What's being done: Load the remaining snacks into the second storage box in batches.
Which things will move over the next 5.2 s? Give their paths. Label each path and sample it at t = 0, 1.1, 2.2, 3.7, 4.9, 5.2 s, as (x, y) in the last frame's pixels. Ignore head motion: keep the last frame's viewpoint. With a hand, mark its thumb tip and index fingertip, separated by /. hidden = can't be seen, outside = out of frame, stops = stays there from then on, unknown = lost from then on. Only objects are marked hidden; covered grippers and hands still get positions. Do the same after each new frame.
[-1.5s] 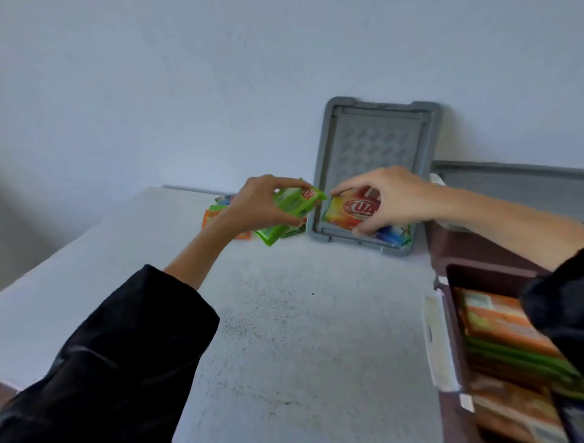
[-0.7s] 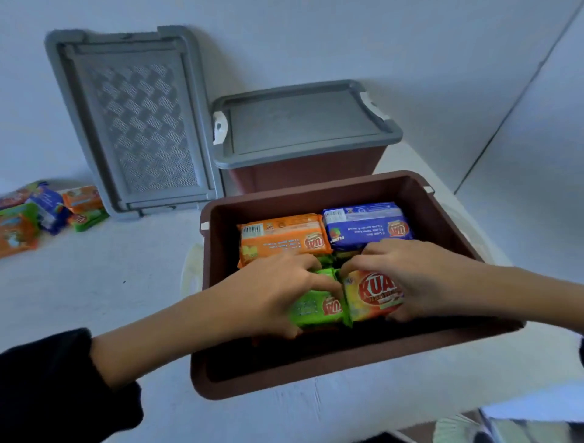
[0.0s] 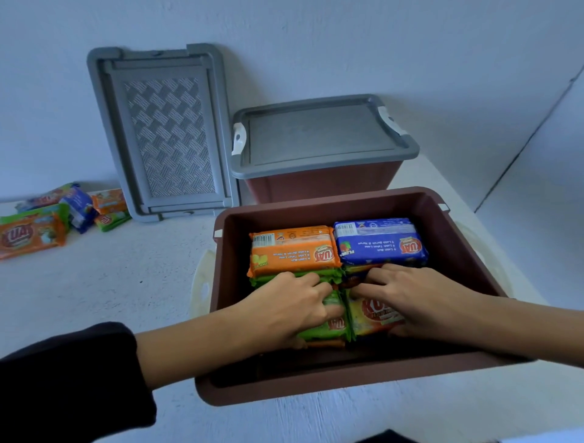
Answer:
green snack pack: (315, 320) (296, 316) (296, 316) (296, 316) hidden hidden
rainbow snack pack: (383, 311) (370, 308) (370, 308) (370, 308) hidden hidden
orange snack pack: (27, 236) (27, 236) (49, 244) (169, 189) (314, 322) (299, 305)
orange snack pack: (109, 201) (109, 201) (93, 208) (225, 155) (388, 311) (396, 300)
left hand: (318, 333)/(350, 296) (165, 175)/(173, 158) (47, 247)/(36, 219) (168, 207)/(208, 149) (315, 360)/(319, 295) (330, 292)/(322, 264)
right hand: (375, 323)/(335, 283) (199, 198)/(179, 165) (104, 223)/(71, 200) (230, 177)/(194, 109) (368, 322)/(331, 282) (326, 265)/(310, 243)

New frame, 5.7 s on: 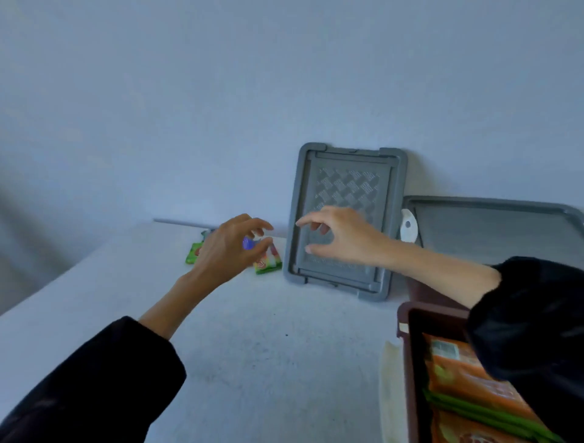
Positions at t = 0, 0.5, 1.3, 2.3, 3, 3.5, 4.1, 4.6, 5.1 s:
green snack pack: (196, 253) (215, 250) (202, 263) (345, 301) outside outside outside stops
blue snack pack: (248, 244) (244, 249) (246, 250) (432, 289) outside outside outside stops
left hand: (270, 238)/(271, 230) (223, 253)/(217, 236) (207, 272)/(210, 250) (375, 326)/(381, 272) outside outside (336, 256)/(338, 249) (219, 229)/(220, 218) (237, 238)/(236, 223)
right hand: (304, 246)/(294, 220) (236, 250)/(243, 229) (240, 260)/(240, 238) (417, 322)/(390, 266) outside outside (365, 283)/(346, 245) (247, 241)/(237, 220) (253, 257)/(256, 238)

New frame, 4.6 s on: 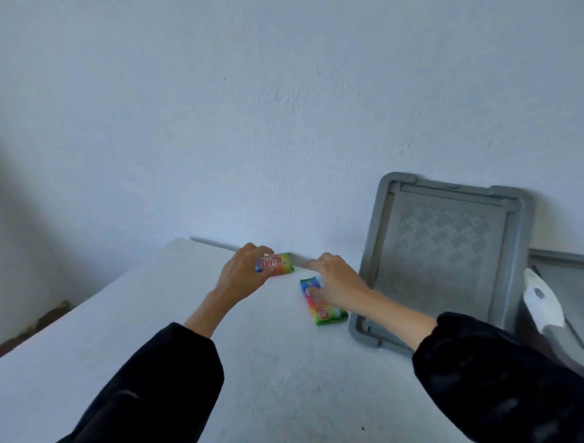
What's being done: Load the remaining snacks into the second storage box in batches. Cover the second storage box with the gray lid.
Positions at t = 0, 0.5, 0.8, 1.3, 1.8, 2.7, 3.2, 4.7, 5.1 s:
rainbow snack pack: (275, 265) (278, 266) (275, 271) (306, 268) outside outside outside stops
rainbow snack pack: (321, 302) (317, 302) (320, 286) (398, 299) outside outside outside stops
gray patterned lid: (442, 263) (442, 263) (442, 263) (442, 263) (442, 263) (442, 263) (442, 263) outside outside
left hand: (272, 265)/(273, 251) (284, 271)/(282, 253) (287, 277)/(280, 256) (324, 289)/(319, 249) outside outside outside (532, 201)/(476, 80) unknown
right hand: (308, 286)/(295, 258) (307, 300)/(308, 275) (303, 283)/(309, 263) (375, 305)/(365, 250) outside unknown

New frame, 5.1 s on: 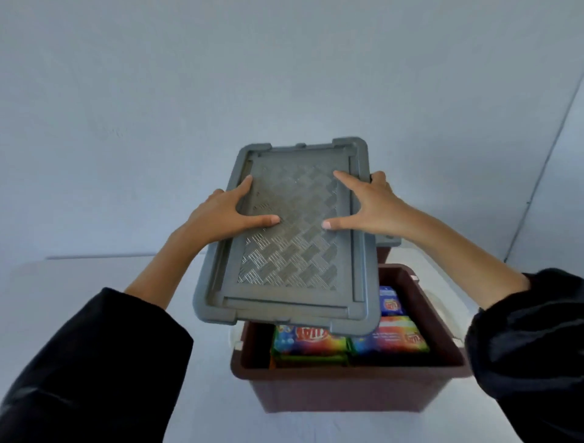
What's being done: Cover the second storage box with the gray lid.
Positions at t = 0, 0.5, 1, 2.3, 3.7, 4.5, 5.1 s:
gray patterned lid: (292, 234) (326, 321) (325, 321) (340, 311) (341, 310) (338, 310) (348, 311)
left hand: (283, 217)/(250, 172) (316, 299)/(290, 265) (367, 331)/(338, 282) (305, 286)/(299, 254) (313, 300)/(279, 272) (313, 301)/(283, 276) (306, 300)/(276, 277)
right hand: (320, 224)/(335, 168) (362, 309)/(370, 264) (355, 281)/(350, 262) (379, 285)/(388, 265) (375, 289)/(408, 265) (371, 295)/(383, 270) (394, 302)/(393, 275)

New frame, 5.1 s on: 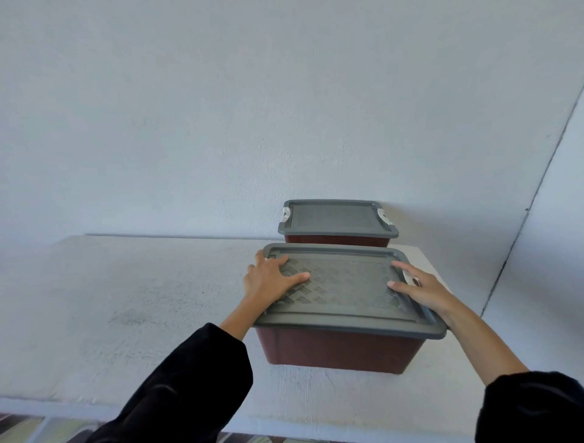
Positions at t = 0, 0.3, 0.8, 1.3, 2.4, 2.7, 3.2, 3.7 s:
gray patterned lid: (345, 287) (310, 284) (215, 277) (205, 274) (207, 239) (218, 224) (225, 214) (220, 212)
brown storage box: (341, 340) (305, 338) (205, 330) (191, 326) (200, 281) (212, 259) (219, 247) (215, 245)
left hand: (310, 274)/(285, 255) (277, 272)/(255, 255) (185, 264)/(172, 250) (172, 262)/(168, 247) (197, 239)/(205, 234) (208, 225)/(216, 220) (215, 215)/(222, 211) (208, 213)/(215, 216)
right hand: (385, 280)/(387, 260) (350, 279)/(355, 260) (253, 273)/(266, 253) (240, 270)/(252, 255) (220, 243)/(223, 234) (228, 226)/(231, 220) (234, 216)/(237, 210) (231, 221)/(236, 221)

